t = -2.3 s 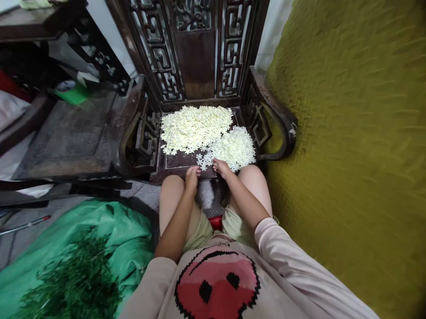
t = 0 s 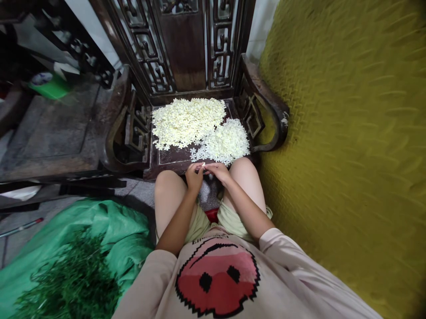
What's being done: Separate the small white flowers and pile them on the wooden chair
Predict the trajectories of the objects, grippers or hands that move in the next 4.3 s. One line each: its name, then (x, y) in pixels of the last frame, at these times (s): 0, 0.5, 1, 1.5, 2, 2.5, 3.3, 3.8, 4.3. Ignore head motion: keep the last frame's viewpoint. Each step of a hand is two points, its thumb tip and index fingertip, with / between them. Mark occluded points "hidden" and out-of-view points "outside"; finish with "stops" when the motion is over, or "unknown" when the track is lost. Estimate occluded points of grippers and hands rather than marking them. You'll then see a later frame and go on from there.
small stack of white flowers: (204, 166) (207, 165) (207, 166) (204, 166) (208, 168) (205, 167) (213, 167) (209, 169) (208, 171)
right hand: (205, 166)/(203, 167) (209, 165)/(207, 165) (208, 164)/(208, 167) (206, 167)/(205, 167) (209, 166)/(208, 170) (205, 165)/(206, 167) (214, 164)/(215, 164) (208, 163)/(209, 165) (207, 167)/(206, 168)

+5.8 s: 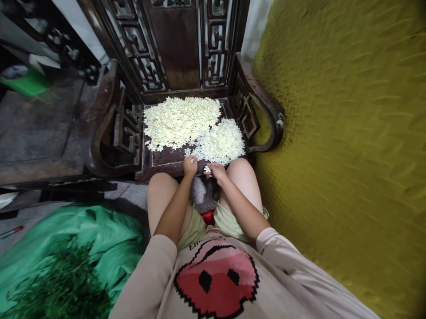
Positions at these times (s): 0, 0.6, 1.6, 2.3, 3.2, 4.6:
left hand: (196, 158)/(196, 159) (207, 171)/(206, 168) (200, 166)/(201, 164) stops

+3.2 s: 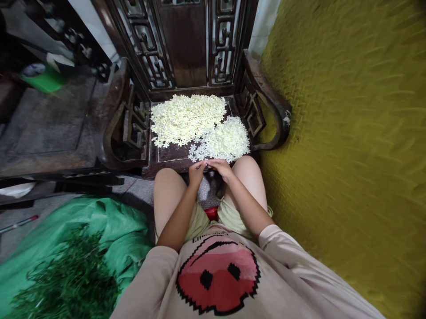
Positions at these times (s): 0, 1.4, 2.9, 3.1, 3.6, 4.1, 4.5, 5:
left hand: (205, 162)/(206, 160) (206, 162)/(206, 160) (207, 169)/(207, 169) (206, 168)/(206, 168) (195, 161)/(195, 161) (208, 164)/(208, 164) (195, 161)/(196, 162) (198, 162)/(197, 163)

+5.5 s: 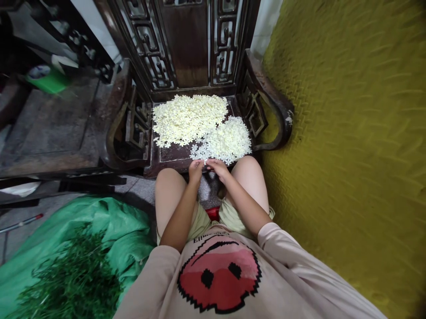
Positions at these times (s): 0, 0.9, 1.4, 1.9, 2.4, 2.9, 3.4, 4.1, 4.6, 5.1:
pile of separated white flowers: (229, 140) (229, 140) (229, 140) (229, 140) (229, 140) (229, 140) (226, 134) (228, 134) (228, 133) (229, 126)
left hand: (204, 161)/(202, 162) (208, 162)/(205, 162) (209, 165)/(206, 164) (200, 159)/(199, 160) (196, 162)/(194, 162) (197, 160)/(193, 158) (207, 154)/(196, 145) (214, 150)/(206, 141) (217, 147)/(209, 139) (219, 141)/(211, 133)

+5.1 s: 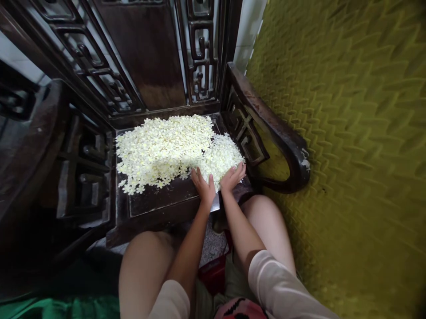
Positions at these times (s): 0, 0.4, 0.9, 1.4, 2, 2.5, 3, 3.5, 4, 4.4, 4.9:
small clump of cream flowers: hidden hidden hidden (209, 144) (207, 140) (198, 178) (201, 202) (212, 181) (212, 170) (212, 177) (207, 179)
left hand: (210, 175)/(198, 167) (221, 170)/(212, 160) (210, 174)/(198, 166) (204, 177)/(197, 169) (195, 183)/(189, 178) (199, 184)/(195, 174) (199, 201)/(196, 193) (189, 178)/(190, 174) (186, 183)/(186, 182) (180, 178)/(178, 173) (184, 174)/(186, 173)
right hand: (235, 169)/(241, 162) (240, 170)/(242, 161) (226, 158)/(225, 150) (209, 143)/(209, 145) (205, 139)/(207, 139) (202, 175)/(201, 178) (197, 212)/(197, 210) (211, 178)/(212, 180) (210, 172)/(212, 166) (209, 176)/(209, 175) (204, 178)/(204, 180)

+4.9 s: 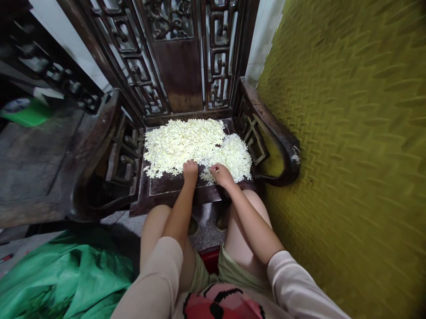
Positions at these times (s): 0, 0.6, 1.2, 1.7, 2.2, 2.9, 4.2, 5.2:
small clump of cream flowers: (214, 170) (198, 178) (205, 179) (205, 180) (205, 179) (215, 179) (213, 179) (211, 176)
left hand: (195, 166)/(197, 166) (201, 180)/(200, 180) (203, 181)/(203, 179) (205, 180)/(204, 179) (200, 178)/(203, 179) (197, 182)/(197, 181) (202, 183)/(204, 182) (202, 182)/(204, 183)
right hand: (211, 169)/(211, 171) (202, 176)/(200, 181) (202, 179)/(204, 184) (205, 178)/(203, 182) (206, 174)/(204, 178) (216, 166)/(213, 177) (214, 172)/(214, 180) (214, 168)/(211, 177)

